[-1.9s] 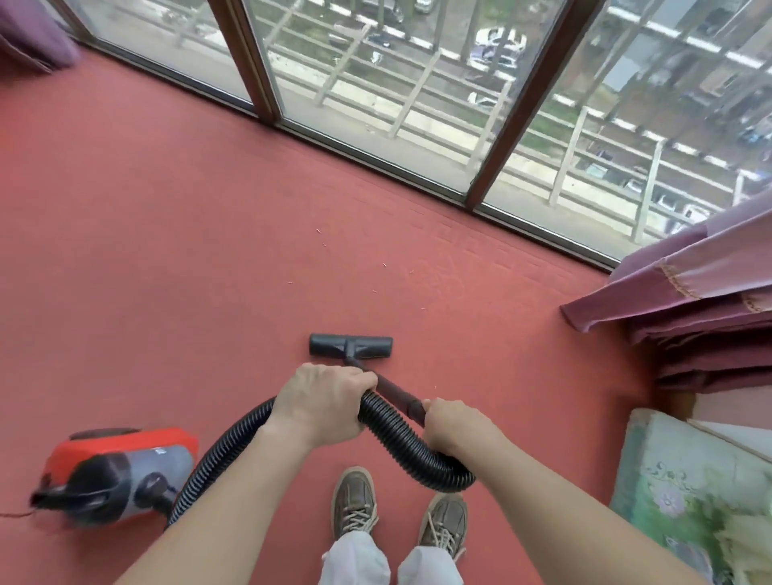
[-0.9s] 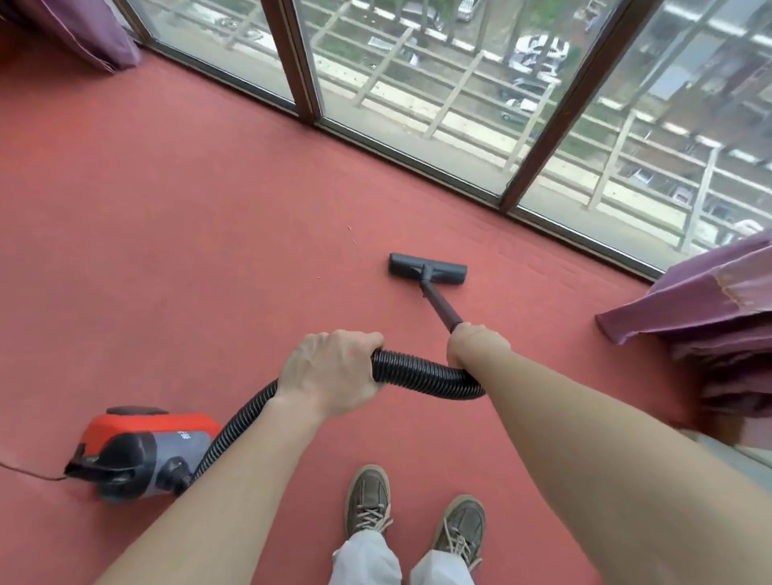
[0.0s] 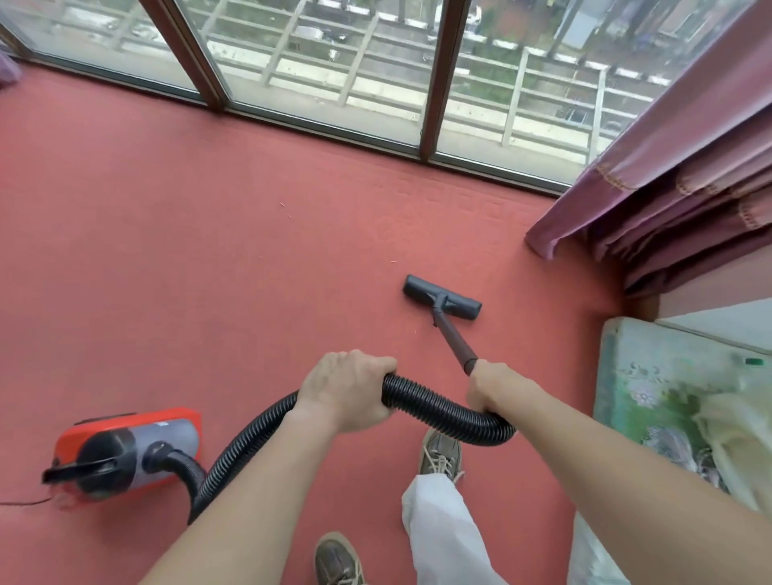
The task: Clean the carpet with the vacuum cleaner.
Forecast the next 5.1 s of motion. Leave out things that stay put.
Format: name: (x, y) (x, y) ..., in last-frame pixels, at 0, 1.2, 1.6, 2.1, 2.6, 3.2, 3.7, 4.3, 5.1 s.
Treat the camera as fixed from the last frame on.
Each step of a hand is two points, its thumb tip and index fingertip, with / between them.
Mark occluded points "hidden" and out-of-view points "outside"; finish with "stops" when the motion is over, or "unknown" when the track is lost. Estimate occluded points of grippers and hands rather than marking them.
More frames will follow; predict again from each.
black vacuum wand with floor nozzle: (451, 335) (349, 320) (333, 243) (281, 144) (299, 170) (245, 170) (148, 149) (64, 123) (17, 44)
black ribbed vacuum hose: (280, 413) (166, 439) (193, 336) (146, 240) (182, 221) (139, 229) (54, 250) outside outside
left hand: (393, 394)/(380, 383) (297, 390)/(279, 381) (297, 283)/(283, 277) (225, 179)/(210, 179) (266, 164)/(256, 165) (216, 162)/(203, 166) (93, 166)/(85, 165) (23, 137)/(5, 137) outside
right hand: (481, 399)/(483, 381) (395, 356)/(389, 345) (382, 264)/(373, 258) (313, 169)/(314, 168) (344, 171)/(340, 173) (294, 157)/(292, 164) (190, 143)/(194, 147) (108, 116)/(109, 122) (46, 38)/(61, 46)

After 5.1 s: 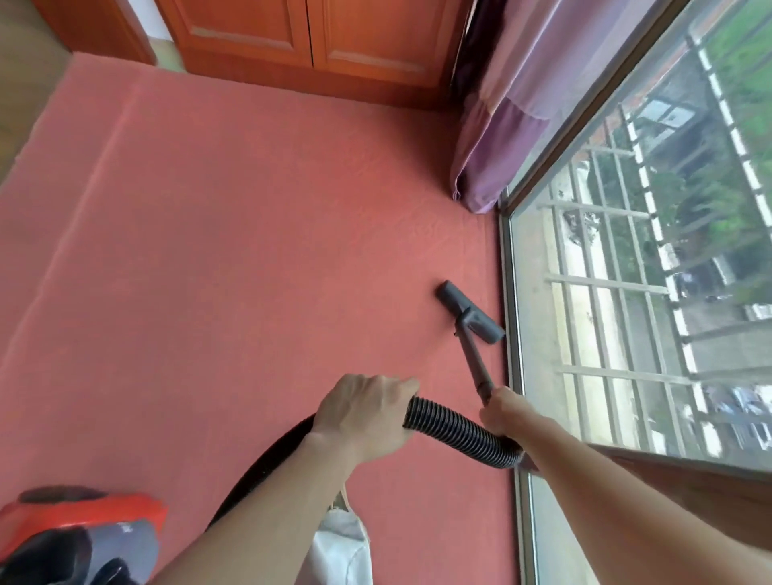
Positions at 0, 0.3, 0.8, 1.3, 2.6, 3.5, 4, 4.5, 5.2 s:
black vacuum wand with floor nozzle: (473, 357) (428, 319) (437, 174) (348, 134) (160, 120) (129, 190) (66, 219) (38, 238) (115, 260)
black ribbed vacuum hose: (299, 434) (251, 345) (306, 207) (261, 174) (70, 184) (86, 250) (24, 186) (2, 226) (121, 253)
left hand: (412, 413)/(404, 402) (356, 334)/(353, 320) (387, 191)/(380, 179) (331, 155)/(328, 152) (126, 119)/(118, 121) (127, 160)/(111, 161) (21, 214)/(5, 217) (7, 255)/(2, 260) (122, 282)/(104, 290)
right hand: (489, 411)/(492, 402) (450, 371)/(451, 362) (456, 212)/(457, 207) (389, 155)/(379, 146) (210, 123)/(208, 123) (190, 158)/(166, 161) (121, 197)/(117, 201) (104, 219)/(96, 220) (177, 240)/(158, 238)

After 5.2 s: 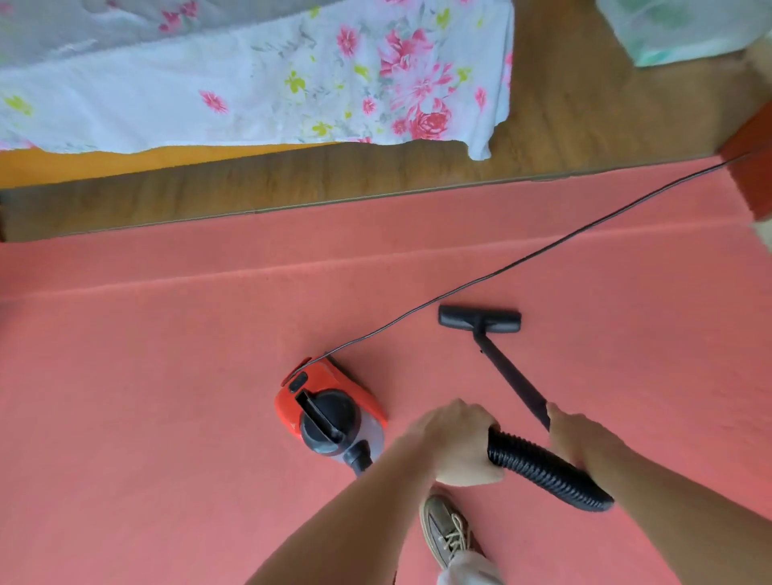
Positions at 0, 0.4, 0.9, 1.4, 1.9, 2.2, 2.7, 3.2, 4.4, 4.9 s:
black vacuum wand with floor nozzle: (511, 373) (555, 475) (587, 560) outside outside outside outside outside outside outside
black ribbed vacuum hose: (525, 457) outside outside outside outside outside outside outside outside outside
left hand: (494, 462)/(481, 453) outside/(508, 577) outside outside outside outside outside outside outside outside
right hand: (556, 440)/(549, 401) (606, 572)/(594, 524) outside outside outside outside outside outside outside (17, 171)/(17, 181)

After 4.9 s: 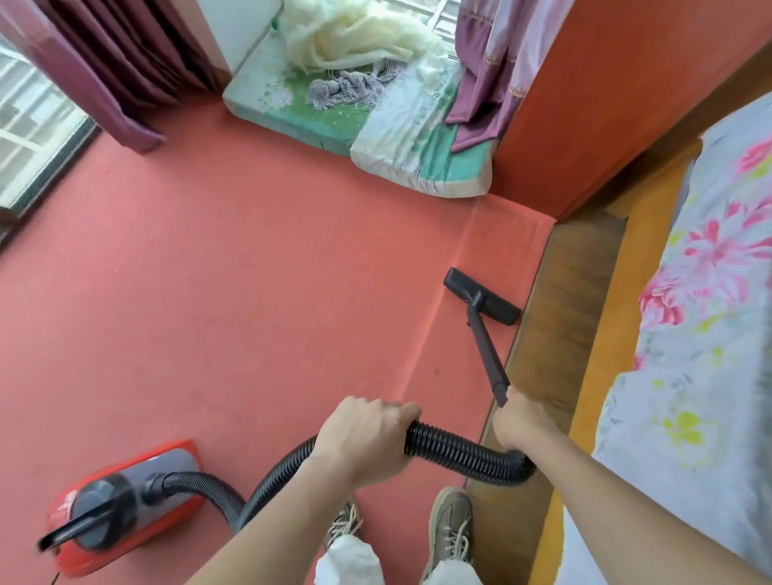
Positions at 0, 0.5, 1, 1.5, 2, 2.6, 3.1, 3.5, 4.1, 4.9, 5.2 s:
black vacuum wand with floor nozzle: (486, 349) (399, 346) (314, 445) (414, 541) outside outside outside outside outside outside outside
black ribbed vacuum hose: (294, 461) (264, 504) outside outside outside outside outside outside outside outside outside
left hand: (408, 430)/(400, 425) (369, 446)/(361, 434) (245, 564)/(227, 557) outside outside outside outside outside outside outside outside
right hand: (506, 413)/(511, 384) (448, 388)/(443, 367) (359, 498)/(358, 470) outside outside outside outside outside outside outside outside

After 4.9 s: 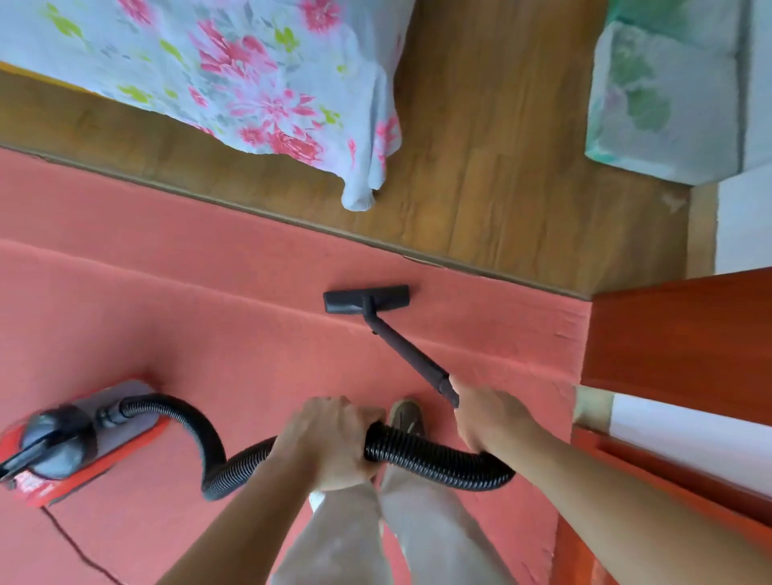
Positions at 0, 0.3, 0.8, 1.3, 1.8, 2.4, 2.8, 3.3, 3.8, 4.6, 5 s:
black vacuum wand with floor nozzle: (407, 350) (460, 330) (558, 416) (556, 470) (332, 324) (74, 273) outside outside outside outside outside
black ribbed vacuum hose: (249, 462) (296, 419) (366, 462) (331, 493) (160, 468) outside outside outside outside outside (65, 308)
left hand: (374, 452)/(366, 438) (417, 411)/(406, 396) (462, 457)/(460, 443) (443, 481)/(441, 467) (307, 430)/(298, 420) (13, 346)/(9, 349) outside outside outside outside (8, 356)/(25, 365)
right hand: (469, 418)/(455, 378) (491, 397)/(489, 361) (551, 495)/(567, 456) (538, 533)/(547, 511) (398, 376)/(379, 341) (136, 271)/(132, 259) outside outside outside outside outside

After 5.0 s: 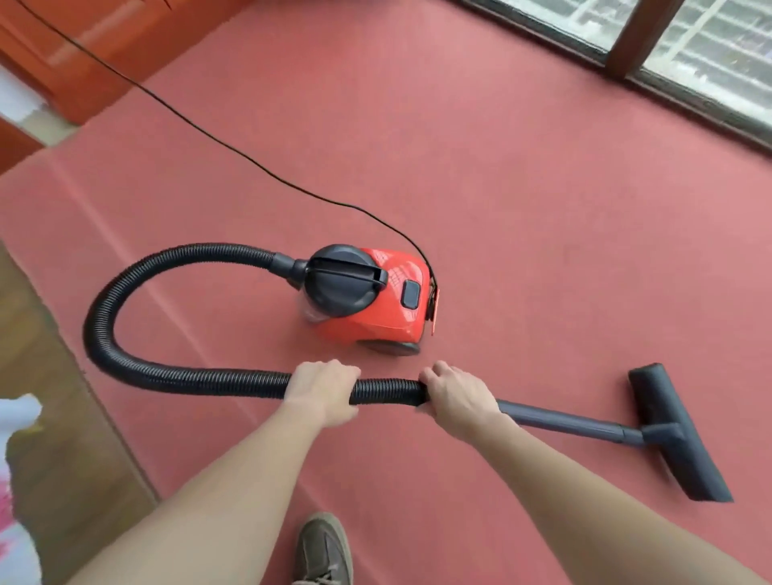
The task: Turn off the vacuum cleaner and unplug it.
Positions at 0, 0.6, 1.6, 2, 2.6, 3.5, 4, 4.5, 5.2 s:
red and gray vacuum canister: (368, 298) (368, 298) (366, 296) (384, 288) stops
black vacuum wand with floor nozzle: (571, 423) hidden (486, 415) (486, 415) (486, 415) (486, 415) (486, 415) hidden hidden
black ribbed vacuum hose: (135, 372) (150, 351) (248, 291) stops
left hand: (353, 403)/(350, 386) (347, 378)/(341, 365) (350, 330)/(324, 327) (342, 310)/(323, 288) (403, 309)/(358, 296) (395, 306)/(355, 292) (336, 316)/(331, 312) outside unknown
right hand: (416, 404)/(427, 383) (392, 383)/(401, 367) (417, 274)/(409, 255) (444, 288)/(436, 271) (412, 302)/(425, 260) (411, 299)/(428, 260) (445, 283)/(448, 273) outside unknown

